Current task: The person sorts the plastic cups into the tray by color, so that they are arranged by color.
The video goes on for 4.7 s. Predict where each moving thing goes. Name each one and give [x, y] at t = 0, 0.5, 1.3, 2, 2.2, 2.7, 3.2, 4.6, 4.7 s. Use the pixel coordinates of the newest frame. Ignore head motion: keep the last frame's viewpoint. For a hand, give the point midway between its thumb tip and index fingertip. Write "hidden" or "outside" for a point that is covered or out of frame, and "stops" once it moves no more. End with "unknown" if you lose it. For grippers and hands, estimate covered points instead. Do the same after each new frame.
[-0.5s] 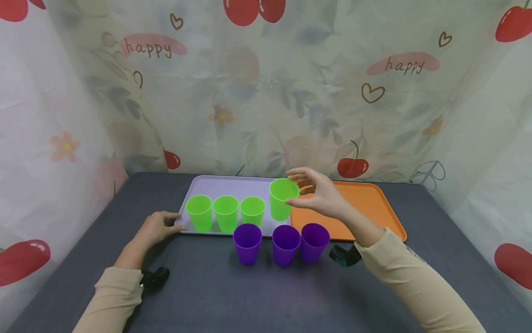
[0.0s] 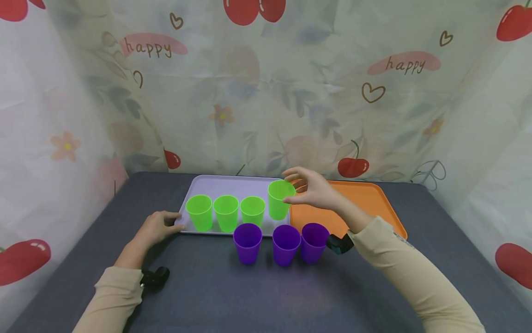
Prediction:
green plastic cup: [280, 200] [278, 207] [277, 211] stops
left hand: [187, 220] [187, 219] [187, 220] [187, 219] [187, 220] [188, 219] [187, 220] [181, 205] [183, 201]
right hand: [282, 188] [277, 195] [276, 198] [278, 198] [282, 192] [313, 193] [358, 205] [388, 230] [388, 230]

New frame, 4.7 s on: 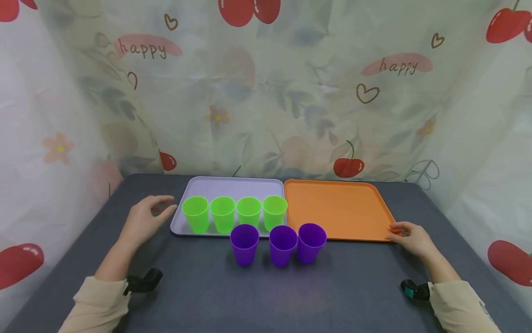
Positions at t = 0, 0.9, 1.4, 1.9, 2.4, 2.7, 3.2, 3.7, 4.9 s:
purple plastic cup: [244, 245] [244, 245] [244, 244] [239, 238] [240, 225] [243, 212] [265, 198] [286, 192] [302, 206]
left hand: [179, 202] [247, 234] [249, 232] [244, 227] [243, 216] [247, 205] [266, 191] [286, 187] [304, 201]

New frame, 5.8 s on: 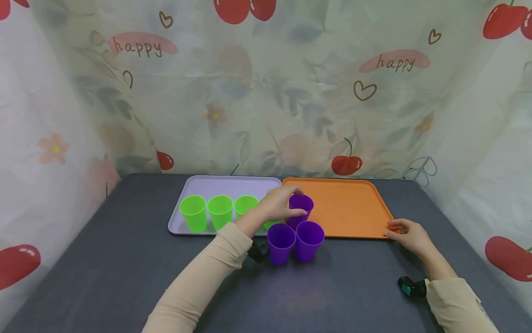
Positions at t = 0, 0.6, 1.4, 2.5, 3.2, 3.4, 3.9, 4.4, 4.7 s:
purple plastic cup: [281, 244] [281, 244] [281, 244] [279, 241] [281, 216] [285, 206] [305, 192] [320, 193] [329, 197]
left hand: [303, 203] [291, 200] [281, 233] [281, 235] [282, 211] [286, 203] [305, 189] [318, 190] [326, 194]

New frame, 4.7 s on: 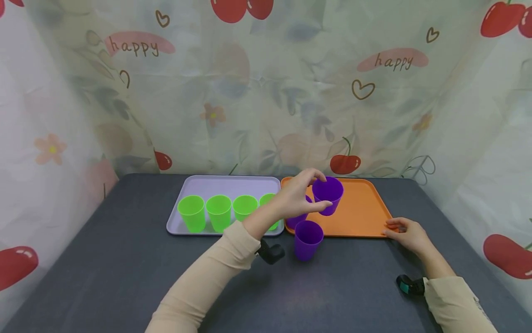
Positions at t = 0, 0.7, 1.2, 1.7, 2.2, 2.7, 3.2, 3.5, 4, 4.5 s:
purple plastic cup: [327, 196] [326, 206] [325, 211] stops
left hand: [324, 193] [326, 201] [325, 204] [316, 197] [303, 210] [303, 229] [307, 232] [308, 232] [308, 230] [310, 225]

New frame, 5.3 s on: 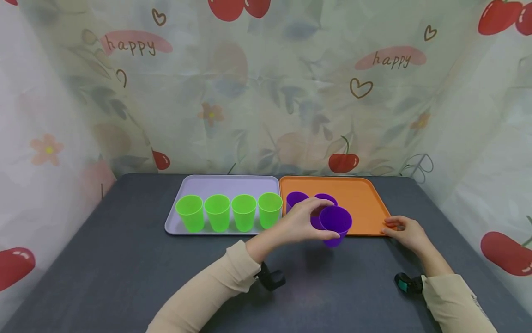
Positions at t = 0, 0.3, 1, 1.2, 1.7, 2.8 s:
purple plastic cup: [334, 226] [344, 220] [355, 206] [353, 206] [354, 209] [350, 212]
left hand: [334, 218] [342, 214] [354, 200] [353, 200] [353, 203] [347, 200]

